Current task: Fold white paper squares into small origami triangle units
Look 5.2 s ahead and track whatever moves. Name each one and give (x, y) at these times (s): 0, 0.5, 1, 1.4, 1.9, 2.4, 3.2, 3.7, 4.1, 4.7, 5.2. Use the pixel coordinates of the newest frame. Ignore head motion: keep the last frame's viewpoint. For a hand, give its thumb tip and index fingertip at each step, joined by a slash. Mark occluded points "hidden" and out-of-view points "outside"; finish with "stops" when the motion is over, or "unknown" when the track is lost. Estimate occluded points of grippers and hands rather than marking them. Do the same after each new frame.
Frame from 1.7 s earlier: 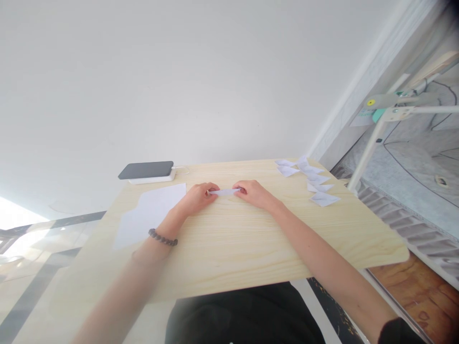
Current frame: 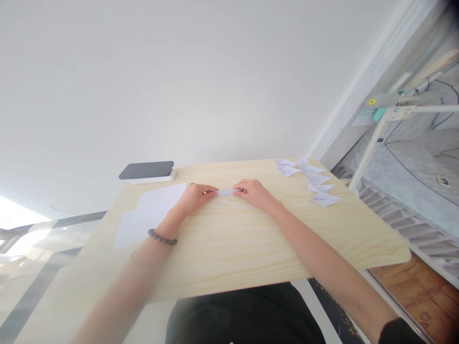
left hand: (215, 193)/(217, 192) (216, 193)/(220, 191) (217, 194)/(220, 195) (217, 195)/(223, 196) (215, 194)/(218, 196) (220, 196)/(224, 189) (225, 201)/(225, 197) (224, 201)/(225, 198) (224, 201)/(226, 195) (222, 193)/(219, 192) (214, 192)/(218, 194)
right hand: (236, 192)/(233, 193) (239, 190)/(231, 189) (234, 195)/(230, 195) (236, 191)/(233, 189) (237, 191)/(235, 193) (233, 194)/(230, 191) (231, 200)/(229, 197) (230, 199)/(228, 196) (229, 199)/(228, 196) (236, 197)/(233, 191) (239, 188)/(233, 190)

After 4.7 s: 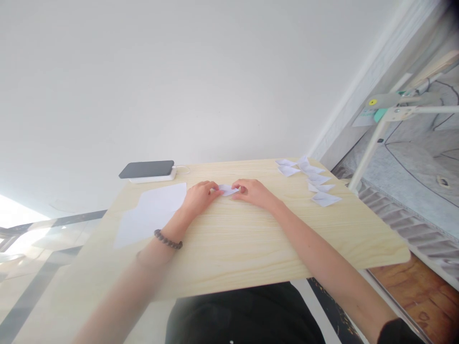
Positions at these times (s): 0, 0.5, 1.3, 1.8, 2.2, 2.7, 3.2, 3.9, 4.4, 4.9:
small folded white paper boat: (228, 190) (225, 190) (225, 192) (227, 194) (227, 197) (228, 193) (225, 189) (229, 187) (273, 182) (292, 180)
left hand: (222, 192)/(219, 192) (215, 191)/(218, 194) (216, 188)/(219, 189) (224, 198)/(225, 192) (226, 202)/(226, 195) (223, 197)/(223, 191) (216, 190)/(218, 188) (217, 190)/(219, 180) (229, 197)/(230, 189) (230, 197)/(232, 188)
right hand: (236, 196)/(233, 190) (240, 188)/(233, 190) (237, 188)/(233, 190) (231, 196)/(228, 193) (229, 201)/(228, 195) (231, 198)/(229, 192) (239, 186)/(233, 184) (244, 183)/(241, 186) (285, 178)/(285, 181) (307, 175)/(304, 175)

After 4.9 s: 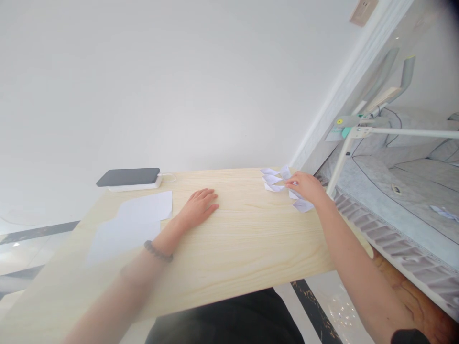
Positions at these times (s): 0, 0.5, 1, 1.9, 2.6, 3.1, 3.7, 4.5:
white paper sheet: (146, 208) (146, 208) (159, 204) (160, 204) (163, 192) (196, 191) (215, 190) (214, 201)
left hand: (217, 206)/(219, 197) (213, 206)/(215, 198) (161, 225)/(163, 198) (167, 218)/(169, 196) (154, 196)/(173, 188) (190, 199)/(198, 204) (199, 198)/(203, 185) (200, 192)/(204, 193)
right hand: (288, 184)/(286, 184) (245, 196)/(241, 195) (215, 205)/(208, 204) (216, 205)/(209, 204) (217, 205)/(209, 204) (220, 198)/(217, 194) (229, 191)/(227, 187) (225, 197)/(217, 193)

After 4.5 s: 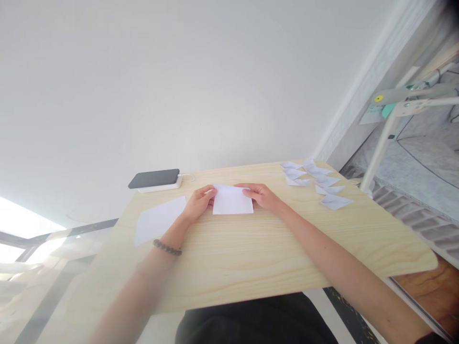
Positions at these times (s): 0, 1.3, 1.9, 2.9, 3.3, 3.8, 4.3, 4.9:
white paper sheet: (232, 199) (232, 204) (232, 205) (233, 211) (230, 210) (231, 210) (235, 214) (238, 212)
left hand: (218, 190)/(221, 191) (223, 195)/(225, 194) (224, 196)/(225, 193) (228, 200)/(231, 202) stops
right hand: (244, 194)/(234, 190) (238, 198)/(236, 194) (238, 199)/(235, 194) (239, 199)/(236, 204) (254, 198)/(252, 203) (239, 197)/(237, 201) (239, 197)/(236, 201) (243, 195)/(240, 199)

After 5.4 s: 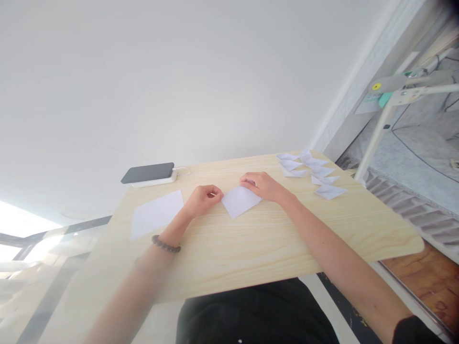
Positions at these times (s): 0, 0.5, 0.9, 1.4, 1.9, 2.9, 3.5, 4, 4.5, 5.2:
white paper sheet: (240, 201) (233, 202) (225, 201) (232, 203) (235, 202) (228, 199) (226, 202) (226, 201) (226, 202) (231, 199)
left hand: (224, 195)/(222, 200) (223, 191)/(225, 194) (219, 190)/(219, 194) (223, 193)/(224, 197) (218, 189)/(224, 195) (221, 196)/(225, 190) stops
right hand: (243, 184)/(241, 187) (238, 188)/(236, 191) (249, 185)/(248, 189) (238, 190)/(236, 194) (243, 187)/(242, 191) (237, 190)/(237, 189) (237, 197)/(228, 194) (238, 196)/(229, 195) (240, 197)/(230, 198) (243, 193)/(247, 200)

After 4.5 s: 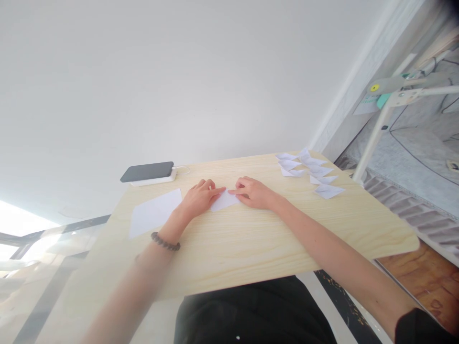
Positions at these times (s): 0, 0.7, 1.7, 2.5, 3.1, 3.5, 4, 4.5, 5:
white paper sheet: (225, 201) (230, 199) (227, 207) (227, 207) (226, 211) (230, 211) (229, 210) (228, 204) (231, 193)
left hand: (219, 196)/(226, 190) (227, 194)/(226, 191) (227, 191)/(226, 195) (227, 193)/(227, 197) (228, 196)/(227, 199) (223, 197)/(224, 201) (228, 196)/(227, 201) (222, 193)/(226, 193) (221, 198)/(227, 196)
right hand: (239, 196)/(230, 197) (242, 192)/(247, 199) (235, 195)/(236, 199) (238, 195)/(238, 199) (235, 196)/(235, 201) (238, 197)/(238, 201) (239, 196)/(239, 201) (242, 190)/(242, 195) (239, 195)/(234, 187)

